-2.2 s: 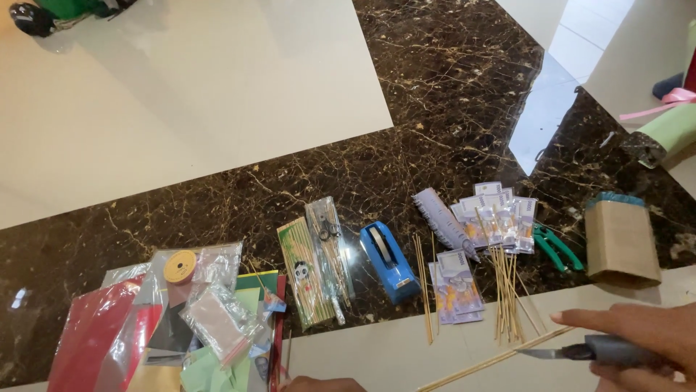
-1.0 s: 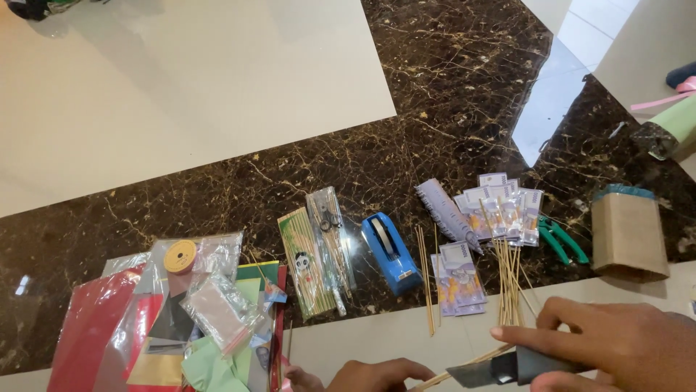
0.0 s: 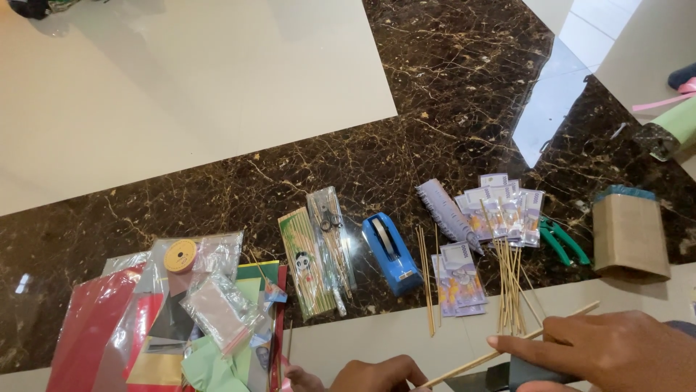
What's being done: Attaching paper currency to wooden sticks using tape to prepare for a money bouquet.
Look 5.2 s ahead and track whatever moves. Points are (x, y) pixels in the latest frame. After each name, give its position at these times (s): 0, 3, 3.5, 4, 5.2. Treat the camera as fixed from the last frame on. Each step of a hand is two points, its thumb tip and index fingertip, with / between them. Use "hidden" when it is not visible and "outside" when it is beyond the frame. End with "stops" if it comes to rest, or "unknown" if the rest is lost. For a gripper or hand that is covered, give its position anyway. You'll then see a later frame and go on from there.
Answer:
gray utility knife: (522, 373) (578, 356) (640, 308) (572, 315) (423, 338)
long wooden stick: (489, 356) hidden hidden (396, 320) (406, 278)
right hand: (545, 380)/(497, 340) (580, 365)/(547, 332) (630, 315)/(622, 295) (601, 322)/(582, 318) (437, 343)/(425, 322)

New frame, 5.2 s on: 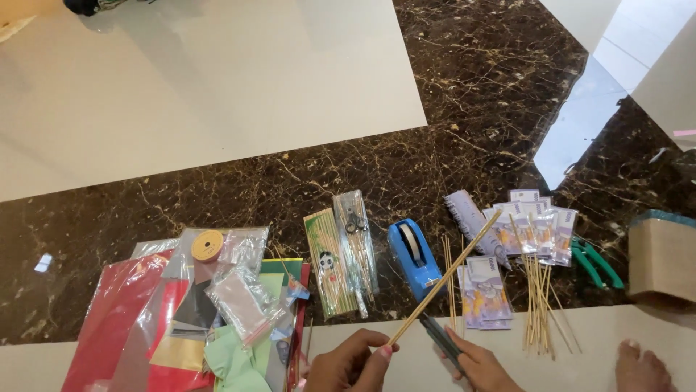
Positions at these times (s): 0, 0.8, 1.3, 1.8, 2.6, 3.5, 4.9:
gray utility knife: (447, 347) (473, 361) stops
long wooden stick: (440, 284) (458, 280) (468, 280) (442, 291) (446, 293) (420, 309) (456, 324)
left hand: (386, 353)/(394, 354) (430, 347)/(430, 354) (438, 358)/(431, 361) (437, 362)/(430, 367) (429, 364)/(419, 369) (422, 344)/(418, 340) (445, 375)/(439, 372)
right hand: (458, 355)/(445, 333) (431, 326)/(421, 318) (463, 324)/(456, 313) (446, 345)/(438, 339) (443, 346)/(436, 337) (430, 366)/(422, 355) (461, 336)/(454, 314)

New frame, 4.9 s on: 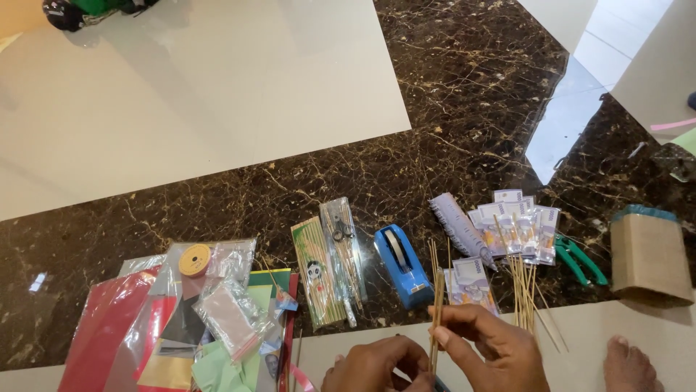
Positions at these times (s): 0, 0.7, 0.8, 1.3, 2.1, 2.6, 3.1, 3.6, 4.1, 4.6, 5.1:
long wooden stick: (436, 330) (408, 334) (408, 335) (408, 338) (426, 352) (438, 362) (450, 369) (432, 359) (428, 365) stops
left hand: (426, 382)/(420, 379) (399, 330)/(397, 314) (402, 332)/(398, 320) (394, 336)/(396, 326) (416, 361)/(410, 362) (425, 375)/(422, 377) (443, 378)/(438, 383) (430, 368)/(424, 376) (420, 370)/(417, 375) (423, 372)/(418, 378) (429, 380)/(422, 379)
right hand: (442, 342)/(435, 320) (424, 361)/(411, 342) (416, 356)/(409, 341) (422, 358)/(410, 349) (433, 359)/(428, 343) (453, 359)/(447, 357) (455, 352)/(453, 366) (442, 371)/(441, 365) (439, 364)/(437, 366) (443, 365)/(440, 370) (445, 366)/(441, 369)

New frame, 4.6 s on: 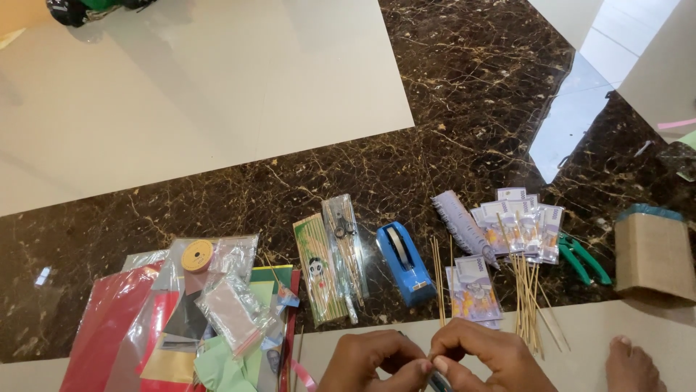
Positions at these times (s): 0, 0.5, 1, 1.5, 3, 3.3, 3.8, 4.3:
long wooden stick: (430, 365) (432, 365) (438, 365) (455, 387) (446, 379) (448, 385) (447, 383) (400, 352)
left hand: (424, 368)/(419, 374) (430, 376)/(424, 375) (432, 378)/(425, 379) (439, 387)/outside (444, 390)/(428, 391) (440, 391)/outside (437, 389)/outside (406, 343)/(399, 337)
right hand: (445, 362)/(441, 367) (446, 362)/(443, 366) (458, 373)/(446, 354) (464, 379)/(467, 379) (460, 374)/(456, 376) (461, 376)/(457, 381) (454, 375)/(457, 379) (440, 368)/(435, 353)

